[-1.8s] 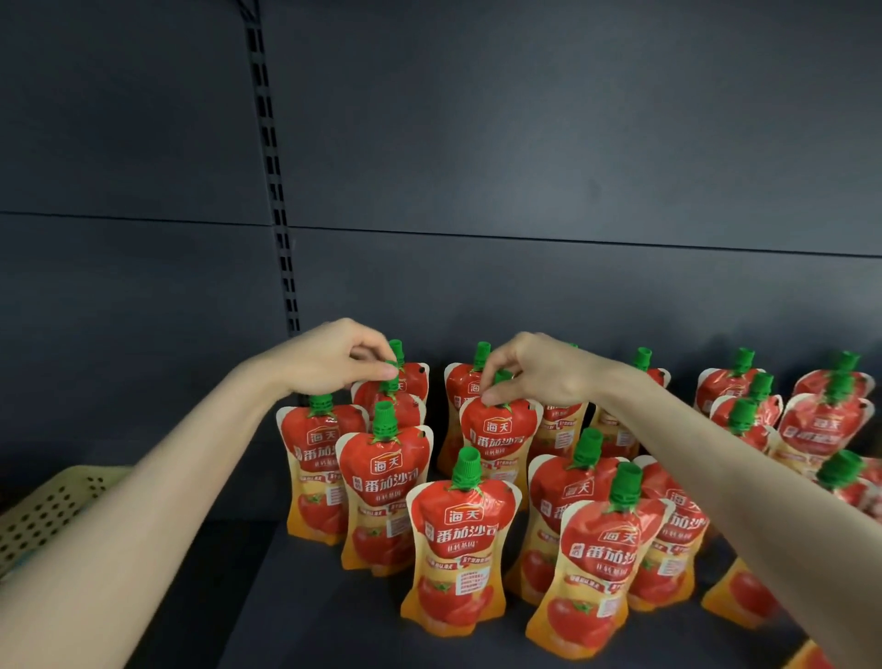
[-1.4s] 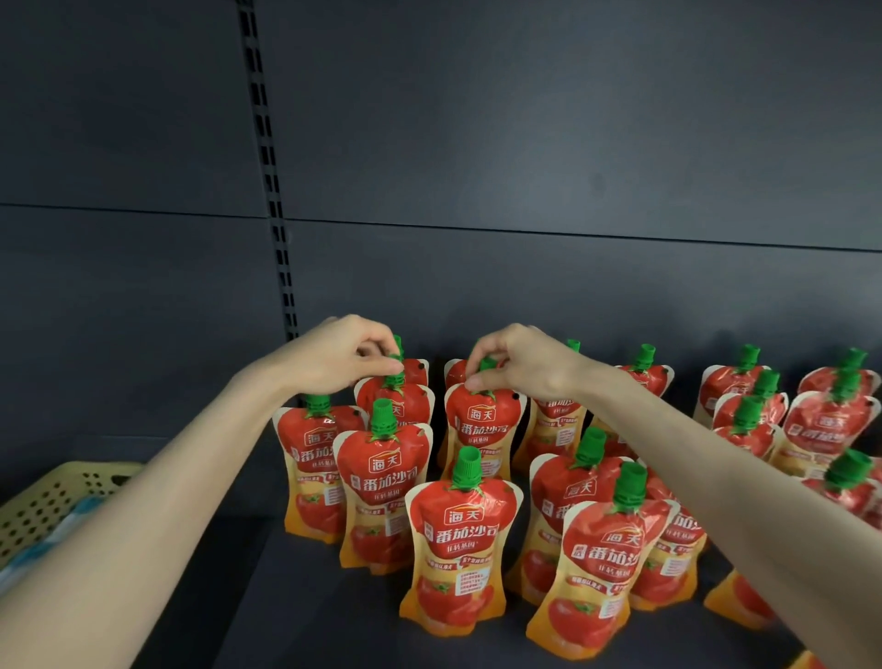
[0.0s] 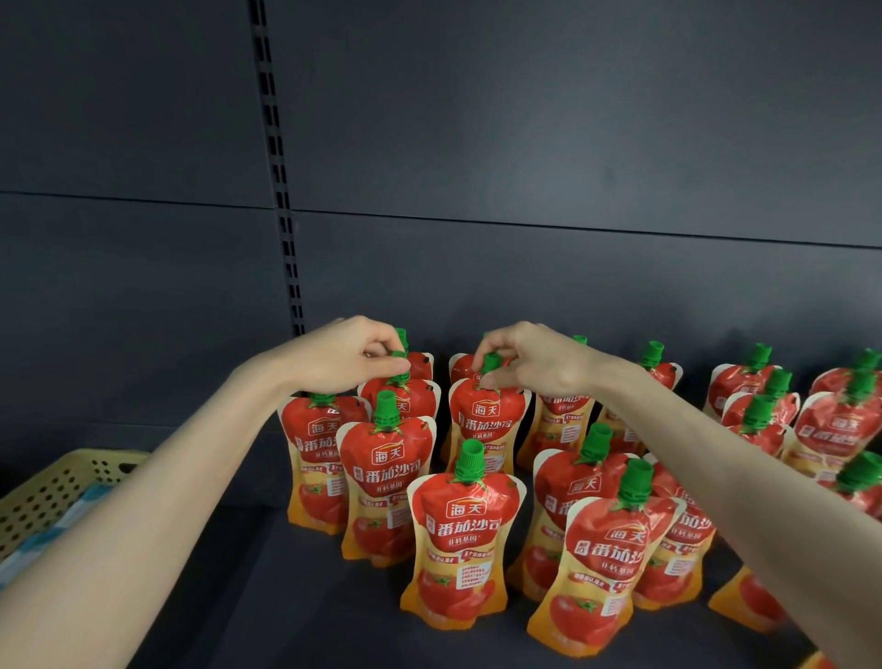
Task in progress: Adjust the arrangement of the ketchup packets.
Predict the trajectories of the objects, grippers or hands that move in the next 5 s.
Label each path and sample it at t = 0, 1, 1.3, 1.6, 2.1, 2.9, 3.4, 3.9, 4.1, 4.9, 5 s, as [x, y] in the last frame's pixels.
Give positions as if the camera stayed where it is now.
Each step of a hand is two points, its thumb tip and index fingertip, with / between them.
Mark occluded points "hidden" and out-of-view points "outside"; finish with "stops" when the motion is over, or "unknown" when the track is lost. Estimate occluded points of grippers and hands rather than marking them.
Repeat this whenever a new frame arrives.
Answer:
red ketchup pouch with green cap: [487, 421] [486, 421] [486, 420] [482, 399] stops
red ketchup pouch with green cap: [318, 463] [318, 463] [318, 463] [318, 463] [326, 474] [386, 479] [387, 480] [386, 498] [383, 518] stops
red ketchup pouch with green cap: [384, 484] [384, 484] [384, 484] [384, 484] [394, 480] [499, 451] [496, 450] [498, 462] [497, 490] stops
red ketchup pouch with green cap: [460, 543] [460, 543] [460, 543] [460, 543] [460, 543] [460, 543] [460, 543] [460, 543] [460, 543] [386, 551] [385, 546]
red ketchup pouch with green cap: [561, 501] [561, 501] [561, 501] [561, 501] [561, 501] [561, 501] [561, 501] [561, 501] [561, 501] [488, 535] [486, 535]
left hand: [415, 364]/[412, 369] [407, 366]/[413, 368] [410, 367]/[412, 356] [359, 353]/[362, 334] [344, 396]/[354, 395] [395, 431]/[401, 425] [394, 424]/[401, 415] [387, 435]/[374, 414] [383, 467]/[356, 451] [380, 522]/[385, 492] [395, 547]/[392, 507]
right hand: [475, 379]/[469, 369] [476, 380]/[469, 370] [474, 378]/[469, 353] [452, 366]/[452, 352] [392, 408]/[398, 399] [493, 407]/[484, 383] [489, 406]/[480, 377] [498, 401]/[499, 364] [542, 422]/[546, 408] [473, 447]/[473, 436] [472, 461]/[473, 431]

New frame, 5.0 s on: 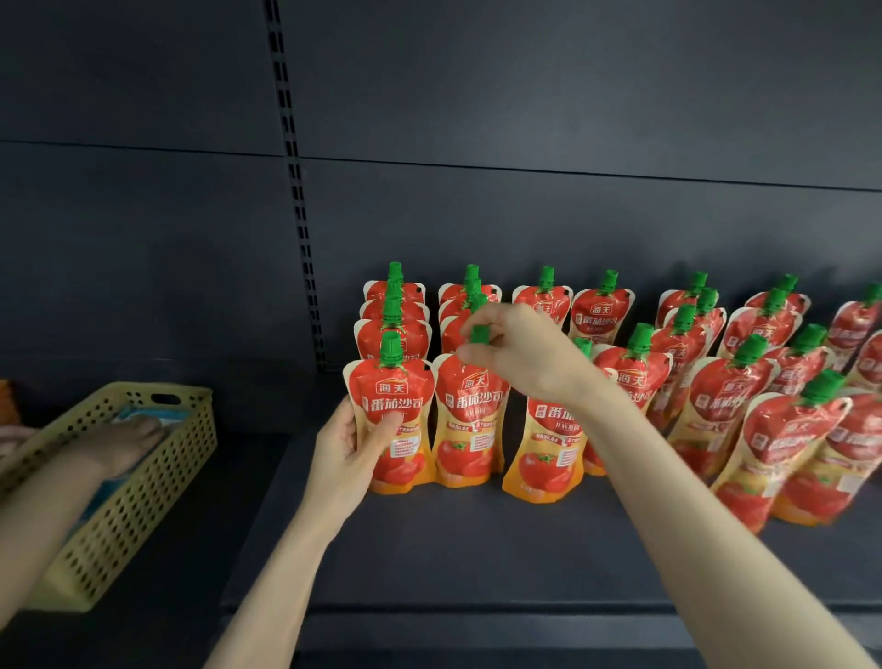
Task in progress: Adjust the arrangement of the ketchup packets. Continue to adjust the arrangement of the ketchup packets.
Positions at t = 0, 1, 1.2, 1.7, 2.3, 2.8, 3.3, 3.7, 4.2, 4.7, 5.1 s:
red ketchup pouch with green cap: [391, 421] [358, 418] [366, 416] [394, 413] [394, 406] [393, 406] [390, 405] [393, 380] stops
red ketchup pouch with green cap: [470, 411] [436, 414] [442, 410] [485, 410] [483, 404] [482, 404] [480, 402] [486, 377] stops
red ketchup pouch with green cap: [551, 439] [551, 439] [551, 439] [551, 439] [551, 439] [551, 439] [551, 439] [551, 439] [551, 439] [606, 458] [616, 465]
left hand: [400, 414]/[396, 385] [372, 419]/[362, 391] [383, 427]/[374, 397] [405, 423]/[393, 395] [408, 432]/[385, 402] [402, 431]/[384, 405] [402, 433]/[378, 403] [392, 454]/[358, 422] [550, 486]/[523, 448] [620, 491]/[592, 467] [645, 498]/[601, 463]
right hand: [457, 345]/[458, 328] [431, 365]/[468, 325] [436, 410]/[447, 382] [480, 411]/[489, 389] [466, 429]/[495, 395] [469, 427]/[496, 394] [465, 428]/[496, 396] [470, 450]/[510, 404] [623, 502]/[618, 486] [758, 517]/[792, 482] [745, 492]/[765, 476]

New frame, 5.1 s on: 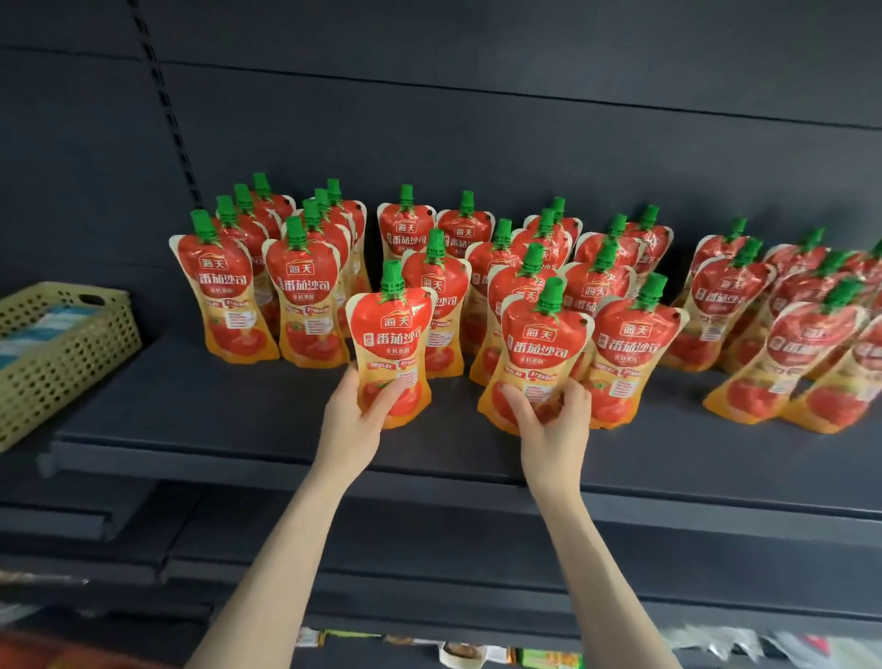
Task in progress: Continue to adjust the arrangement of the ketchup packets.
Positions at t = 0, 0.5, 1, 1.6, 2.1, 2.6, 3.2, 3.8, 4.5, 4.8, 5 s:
red ketchup pouch with green cap: [390, 350] [251, 345] [191, 323] [208, 320] [207, 319] [203, 318] stops
red ketchup pouch with green cap: [438, 306] [438, 306] [438, 306] [438, 306] [438, 306] [438, 306] [438, 306] [438, 306] [432, 306] [413, 310] [398, 306]
red ketchup pouch with green cap: [536, 361] [364, 349] [296, 330] [297, 326] [297, 326] [295, 325] [293, 325] stops
red ketchup pouch with green cap: [509, 303] [509, 303] [509, 303] [509, 303] [509, 303] [509, 303] [509, 303] [509, 303] [514, 319] [506, 322] [471, 315]
left hand: [407, 378]/[390, 352] [273, 373]/[266, 343] [213, 364]/[205, 325] [220, 362]/[207, 331] [219, 365]/[205, 333] [218, 365]/[199, 336] [217, 364]/[203, 338] [201, 383]/[185, 359] [445, 327]/[398, 290] [430, 324]/[398, 299] [415, 320]/[380, 294]
right hand: [509, 384]/[538, 374] [346, 374]/[367, 353] [276, 364]/[301, 335] [279, 362]/[316, 334] [278, 362]/[315, 337] [276, 362]/[315, 338] [276, 362]/[315, 338] [330, 370]/[352, 350] [505, 334]/[546, 306] [492, 331]/[528, 308] [467, 329]/[493, 306]

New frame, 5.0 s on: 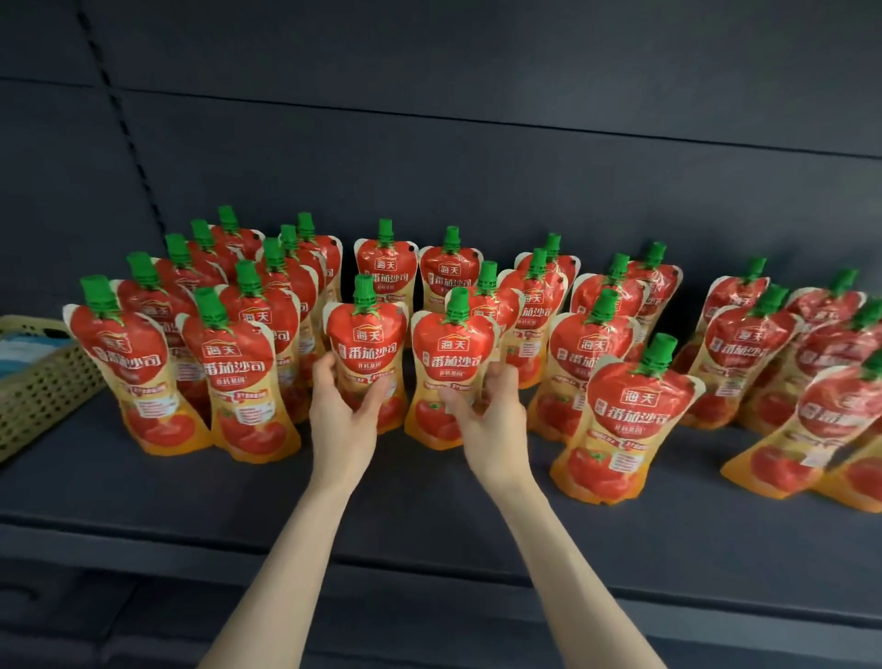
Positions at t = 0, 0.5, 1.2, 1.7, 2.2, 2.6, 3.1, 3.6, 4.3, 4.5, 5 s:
red ketchup pouch with green cap: [367, 359] [367, 340] [372, 322] [375, 306] [374, 305] [376, 305] [377, 304] [378, 288] stops
red ketchup pouch with green cap: [449, 371] [422, 349] [443, 329] [442, 313] [443, 311] [447, 310] [446, 309] [450, 292] stops
red ketchup pouch with green cap: [624, 425] [624, 425] [624, 425] [624, 425] [624, 425] [624, 425] [624, 425] [624, 425] [627, 423] [678, 421] [672, 415]
red ketchup pouch with green cap: [583, 359] [583, 359] [583, 359] [583, 359] [583, 359] [583, 359] [583, 359] [583, 359] [583, 359] [583, 359] [565, 397]
left hand: [387, 375]/[348, 344] [389, 361]/[353, 331] [384, 339]/[345, 310] [387, 321]/[354, 299] [386, 324]/[352, 302] [387, 325]/[354, 303] [388, 325]/[355, 302] [403, 373]/[401, 354] [606, 443]/[611, 428] [583, 424]/[548, 397] [571, 418]/[546, 396]
right hand: [445, 387]/[475, 362] [423, 366]/[444, 343] [435, 353]/[456, 326] [427, 340]/[461, 310] [433, 340]/[462, 307] [440, 335]/[473, 303] [440, 333]/[474, 305] [461, 370]/[467, 352] [639, 445]/[630, 427] [688, 435]/[680, 419] [685, 429]/[670, 410]

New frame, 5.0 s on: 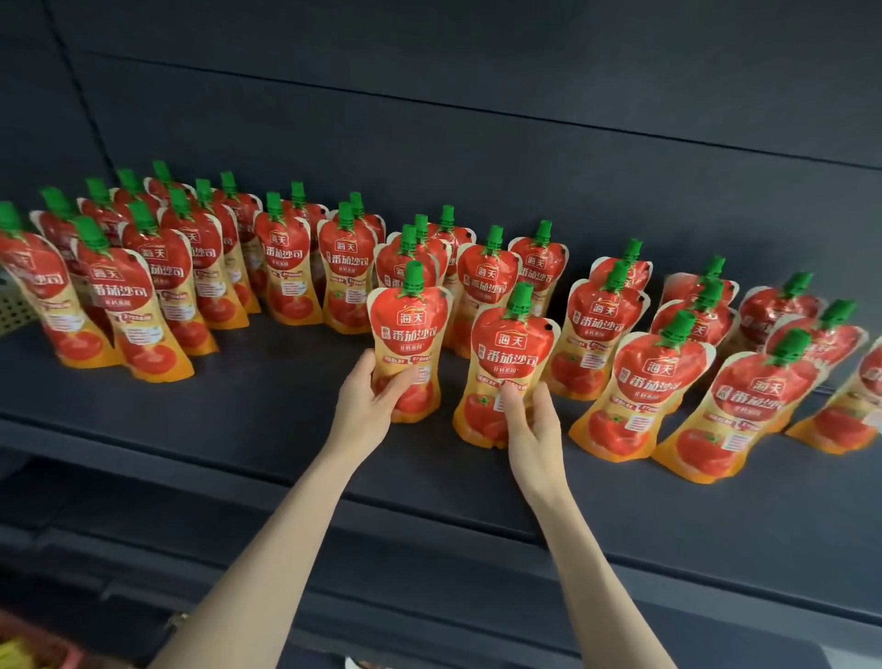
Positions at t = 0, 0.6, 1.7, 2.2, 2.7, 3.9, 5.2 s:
red ketchup pouch with green cap: [503, 371] [332, 311] [334, 290] [332, 288] [330, 285] [326, 256] [326, 256]
red ketchup pouch with green cap: [408, 346] [260, 303] [264, 278] [260, 274] [264, 274] [258, 246] [258, 246]
red ketchup pouch with green cap: [402, 272] [402, 272] [402, 272] [402, 272] [402, 272] [406, 300] [233, 317]
red ketchup pouch with green cap: [482, 283] [482, 283] [482, 283] [482, 283] [482, 283] [481, 298] [313, 326]
left hand: [416, 367]/[404, 348] [270, 322]/[259, 300] [270, 303]/[250, 277] [276, 300]/[245, 275] [284, 299]/[248, 276] [423, 320]/[381, 298] [247, 338]/[238, 312]
right hand: [506, 382]/[501, 366] [334, 321]/[336, 313] [326, 316]/[362, 291] [328, 312]/[363, 289] [328, 313]/[362, 288] [471, 307]/[485, 295] [300, 338]/[318, 319]

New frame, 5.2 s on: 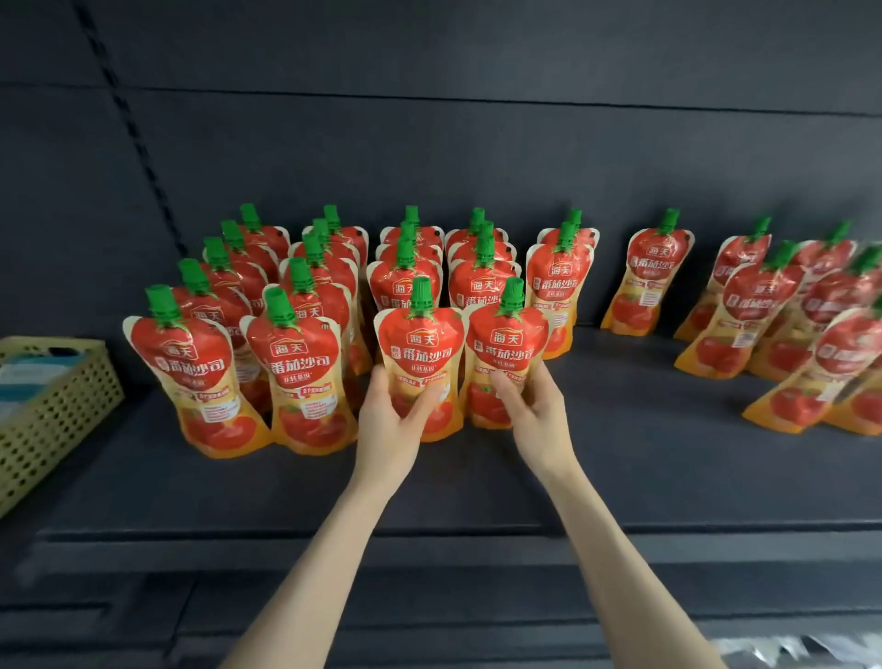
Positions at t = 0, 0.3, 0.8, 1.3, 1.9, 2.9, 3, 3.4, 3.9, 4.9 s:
red ketchup pouch with green cap: [422, 366] [421, 361] [409, 347] [406, 347] [405, 346] [409, 335] stops
red ketchup pouch with green cap: [503, 359] [500, 354] [488, 345] [486, 346] [487, 346] [494, 333] stops
red ketchup pouch with green cap: [554, 292] [554, 292] [554, 292] [554, 292] [554, 292] [554, 292] [560, 288] [547, 290] [575, 303] [399, 410]
red ketchup pouch with green cap: [571, 240] [571, 240] [571, 240] [571, 240] [571, 240] [571, 240] [571, 240] [578, 262] [630, 275] [500, 406]
left hand: [441, 385]/[415, 358] [431, 402]/[395, 369] [416, 384]/[372, 355] [413, 384]/[366, 356] [412, 385]/[365, 356] [589, 334]/[545, 303] [589, 319]/[534, 291] [570, 302]/[519, 289] [602, 305]/[568, 294] [418, 426]/[395, 398]
right hand: [495, 374]/[498, 350] [489, 395]/[506, 365] [482, 383]/[498, 357] [483, 383]/[499, 357] [487, 382]/[501, 352] [615, 316]/[611, 312] [611, 302]/[608, 294] [582, 277]/[578, 274] [641, 273]/[628, 275] [498, 403]/[499, 384]

